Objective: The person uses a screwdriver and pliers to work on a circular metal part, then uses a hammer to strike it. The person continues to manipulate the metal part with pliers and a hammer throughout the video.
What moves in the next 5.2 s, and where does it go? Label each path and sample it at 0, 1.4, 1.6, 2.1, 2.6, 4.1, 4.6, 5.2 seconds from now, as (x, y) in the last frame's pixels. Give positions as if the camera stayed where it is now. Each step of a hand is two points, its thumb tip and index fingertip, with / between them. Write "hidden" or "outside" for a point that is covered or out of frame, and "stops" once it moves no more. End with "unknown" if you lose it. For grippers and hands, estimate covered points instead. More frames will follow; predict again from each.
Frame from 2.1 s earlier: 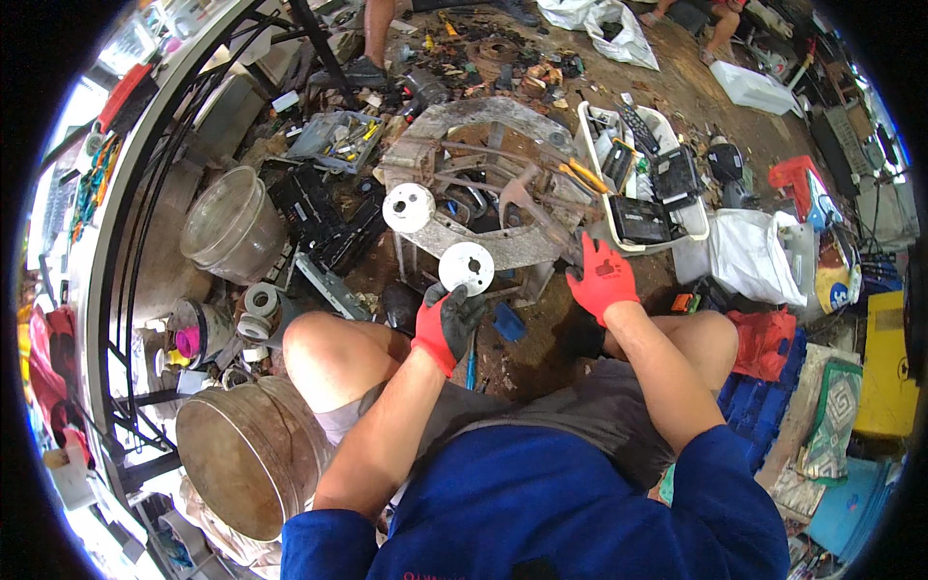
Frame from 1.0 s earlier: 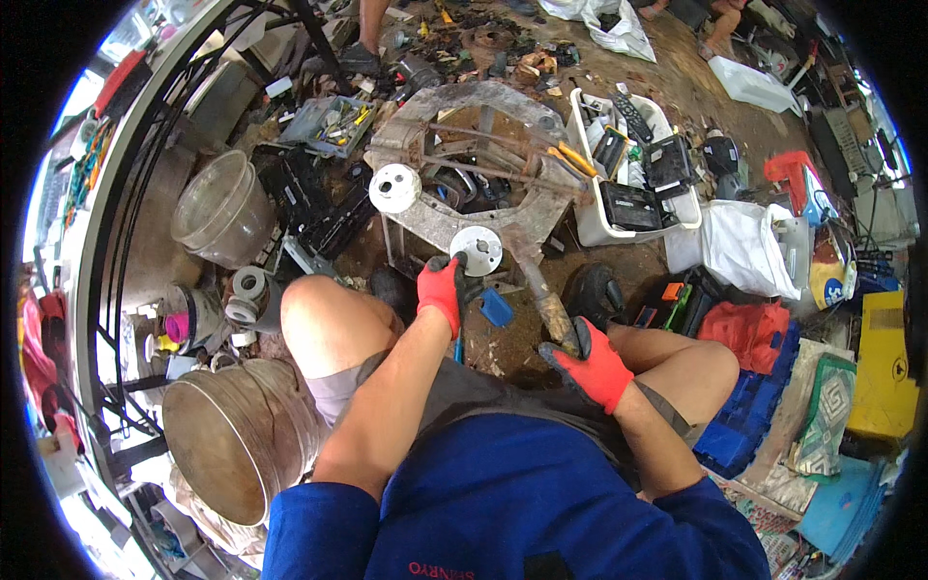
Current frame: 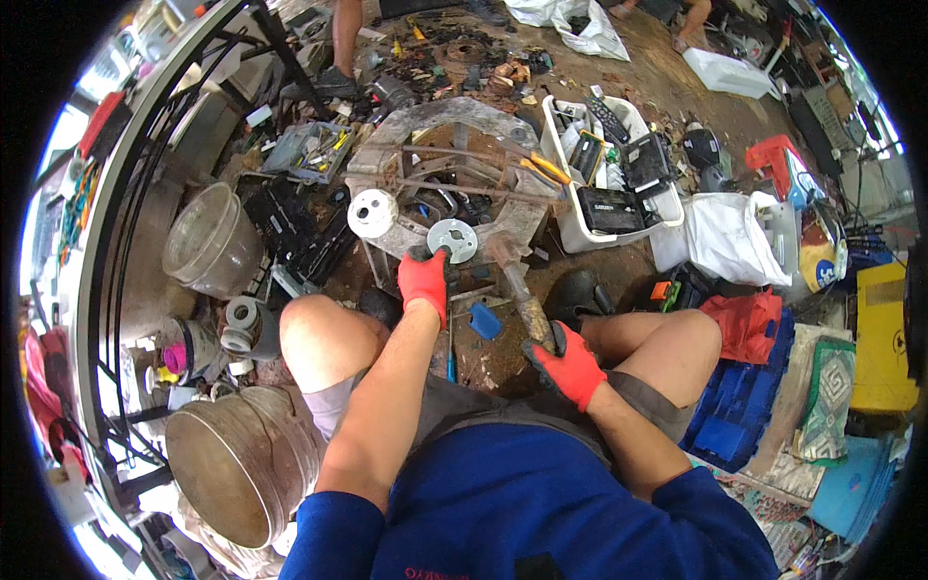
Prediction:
rusty claw hammer: (523, 300) (515, 266) (509, 267) (528, 276) (529, 255) (510, 274) (518, 263) (521, 279)
left hand: (446, 248)/(429, 244) (469, 262)/(444, 214) (473, 261)/(445, 213) (475, 263)/(448, 212) (476, 259)/(446, 214) (470, 264)/(443, 215) (468, 264)/(437, 213) (466, 278)/(449, 227)
right hand: (535, 347)/(548, 329) (528, 313)/(543, 294) (525, 307)/(541, 290) (537, 294)/(547, 279) (543, 302)/(557, 280) (528, 305)/(541, 292) (533, 304)/(542, 290) (533, 314)/(540, 304)

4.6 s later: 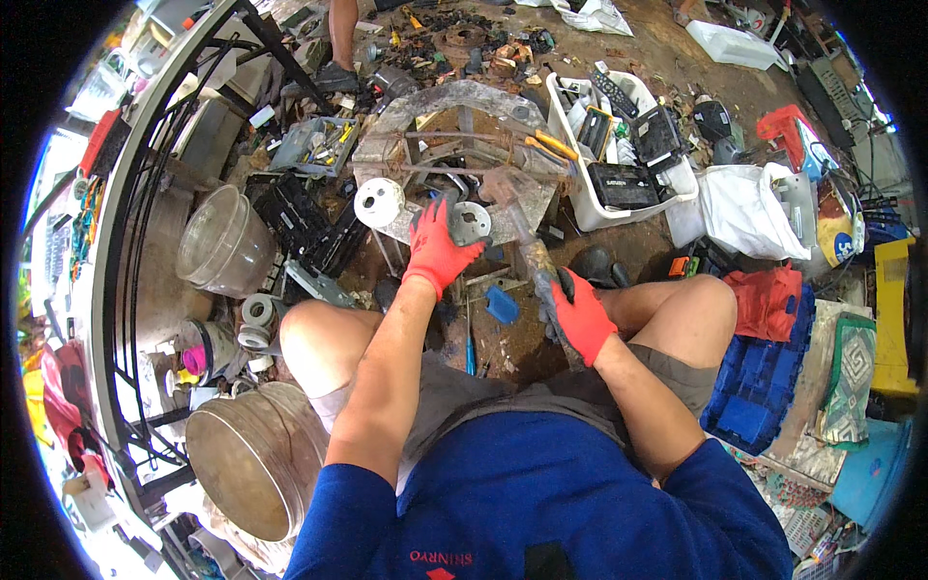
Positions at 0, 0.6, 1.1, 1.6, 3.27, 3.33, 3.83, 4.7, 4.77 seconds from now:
round metal plate with notched center hole: (468, 223) (470, 233) (453, 235) (456, 238) (472, 229) (477, 227) (471, 231) (483, 221) (481, 224)
rusty claw hammer: (531, 244) (535, 260) (534, 249) (531, 257) (534, 257) (536, 249) (537, 267) (556, 237) (552, 239)
left hand: (481, 247)/(446, 198) (479, 263)/(459, 212) (462, 263)/(449, 216) (463, 260)/(446, 219) (482, 253)/(451, 206) (486, 257)/(457, 207) (478, 254)/(461, 209) (489, 247)/(459, 192) (488, 249)/(454, 193)
right hand: (547, 285)/(557, 271) (549, 296)/(556, 285) (549, 284)/(556, 277) (544, 292)/(556, 283) (545, 286)/(557, 262) (553, 280)/(562, 263) (555, 304)/(555, 299) (556, 299)/(563, 274) (555, 294)/(564, 268)

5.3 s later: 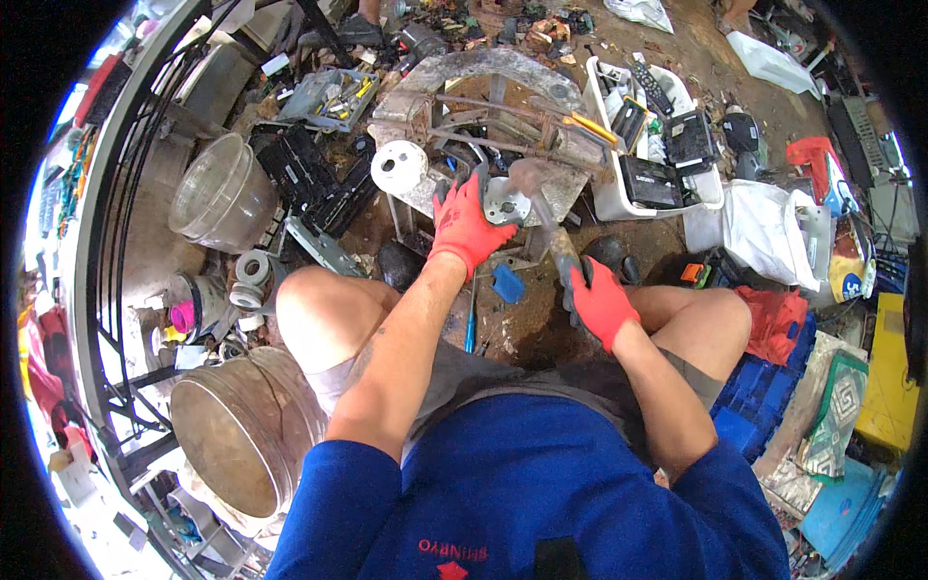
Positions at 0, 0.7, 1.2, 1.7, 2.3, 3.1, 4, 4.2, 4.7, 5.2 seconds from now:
round metal plate with notched center hole: (505, 202) (504, 199) (499, 198) (483, 179) (482, 199) (494, 207) (495, 204) (494, 198) (500, 203) (464, 160)
rusty claw hammer: (555, 238) (573, 237) (558, 239) (592, 227) (578, 250) (540, 238) (542, 234) (549, 245) (566, 206) (559, 213)
left hand: (513, 229)/(478, 170) (513, 225)/(481, 167) (508, 220)/(473, 164) (472, 194)/(466, 171) (486, 220)/(471, 178) (502, 230)/(478, 179) (505, 229)/(465, 168) (504, 225)/(464, 167) (494, 216)/(461, 170) (458, 162)/(450, 159)
right hand: (573, 276)/(592, 253) (568, 281)/(581, 257) (567, 265)/(584, 248) (588, 264)/(587, 254) (581, 286)/(584, 270) (553, 269)/(562, 258) (557, 264)/(574, 251) (554, 266)/(568, 255) (575, 238)/(588, 232) (562, 246)/(570, 246)

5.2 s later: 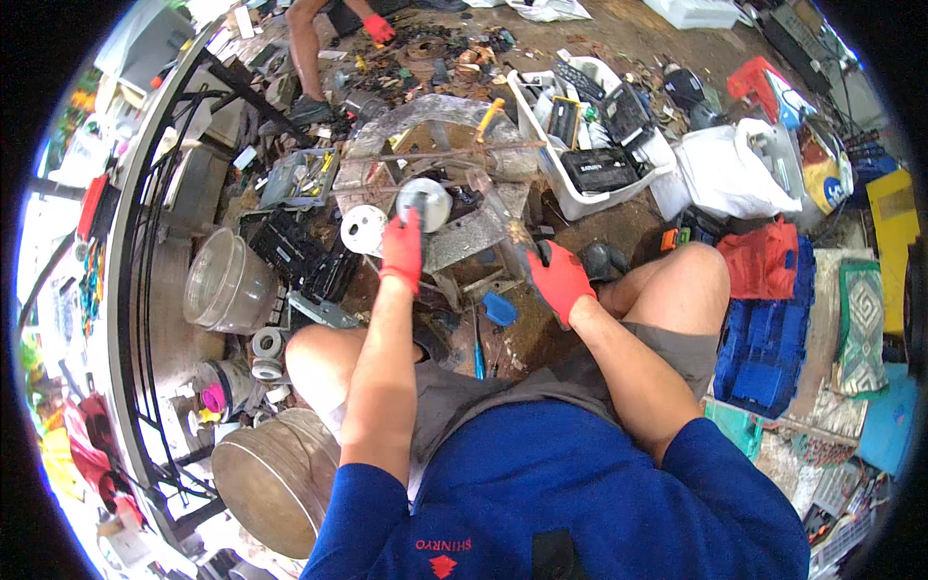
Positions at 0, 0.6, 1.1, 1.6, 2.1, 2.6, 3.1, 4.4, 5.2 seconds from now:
round metal plate with notched center hole: (423, 204) (408, 203) (431, 208) (487, 283) (413, 295) (405, 283) (394, 273) (402, 275) (392, 273)
rusty claw hammer: (512, 228) (496, 243) stops
yellow-handled pliers: (489, 117) (489, 117) (489, 117) (489, 117) (489, 117) (495, 127) (475, 276) (458, 289) (471, 302)
left hand: (416, 208)/(412, 208) (402, 213)/(407, 187) (435, 227)/(435, 208) (488, 314)/(481, 261) (379, 263)/(413, 240) (365, 256)/(403, 234) (346, 251)/(390, 218) (430, 285)/(386, 227) (423, 281)/(403, 235)
right hand: (526, 256)/(537, 255) (515, 276)/(533, 241) (504, 263)/(515, 229) (500, 290)/(495, 271) (473, 194)/(464, 151) (511, 133)/(496, 109) (500, 303)/(488, 261) (497, 322)/(484, 275) (507, 341)/(474, 322)

